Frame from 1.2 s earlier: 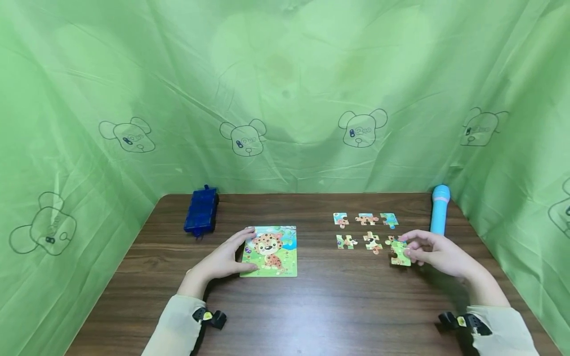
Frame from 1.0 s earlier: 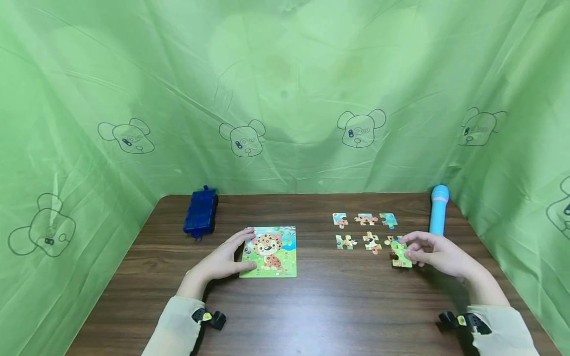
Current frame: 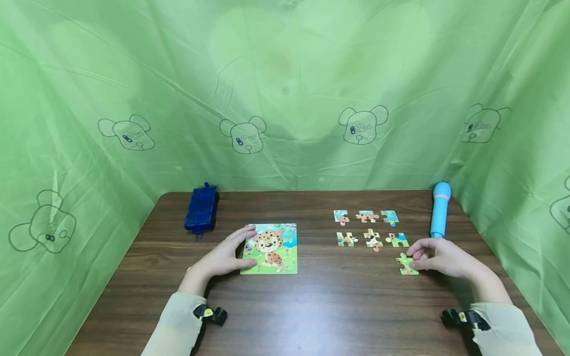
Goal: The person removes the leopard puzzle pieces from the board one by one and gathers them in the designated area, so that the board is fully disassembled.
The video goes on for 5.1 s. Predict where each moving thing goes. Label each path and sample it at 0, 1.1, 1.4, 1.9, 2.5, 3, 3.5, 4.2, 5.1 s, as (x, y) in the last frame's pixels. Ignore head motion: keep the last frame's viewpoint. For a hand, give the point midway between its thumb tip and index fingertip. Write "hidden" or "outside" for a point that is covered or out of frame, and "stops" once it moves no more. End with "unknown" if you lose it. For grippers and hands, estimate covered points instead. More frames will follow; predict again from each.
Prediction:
puzzle piece with leopard body: (270, 265) (270, 265) (270, 265) (270, 265) (270, 265) (269, 265) (269, 265) (269, 260) (318, 247)
right hand: (411, 263) (304, 241) (277, 253) (272, 263) (273, 265) (273, 265) (274, 264) (274, 260) (324, 245)

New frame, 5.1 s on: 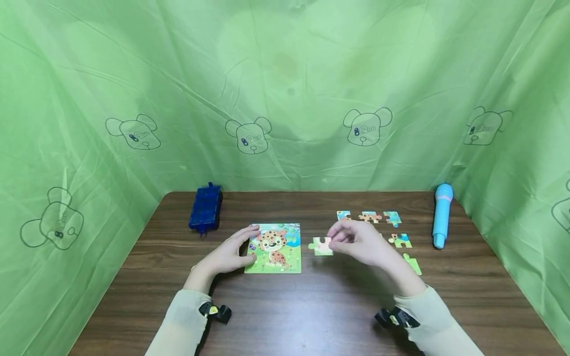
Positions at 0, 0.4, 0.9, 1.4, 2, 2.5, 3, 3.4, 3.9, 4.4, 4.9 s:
puzzle piece with leopard body: (322, 246) (353, 239) (375, 249) (383, 260) stops
right hand: (329, 245) (363, 238) (384, 248) (391, 258) (389, 260) (391, 262) (389, 263) (385, 254) (353, 248) (294, 257) (263, 258)

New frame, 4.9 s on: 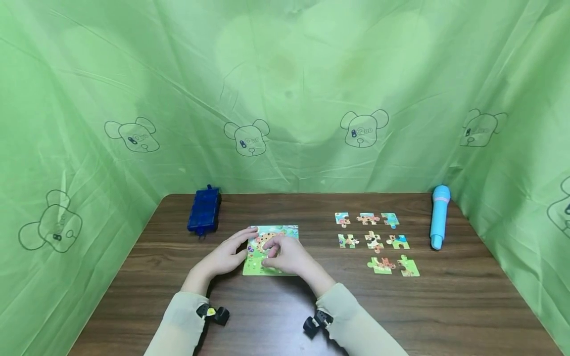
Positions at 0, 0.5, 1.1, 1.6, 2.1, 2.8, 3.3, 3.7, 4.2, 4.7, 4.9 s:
green grass corner puzzle piece: (253, 267) (253, 267) (253, 266) (253, 266) (253, 265) (255, 263) (259, 257) (279, 247) (316, 241) (346, 250) (349, 254)
right hand: (261, 260) (259, 266) (260, 266) (260, 266) (260, 266) (259, 262) (262, 255) (281, 244) (322, 240) (351, 248) (355, 253)

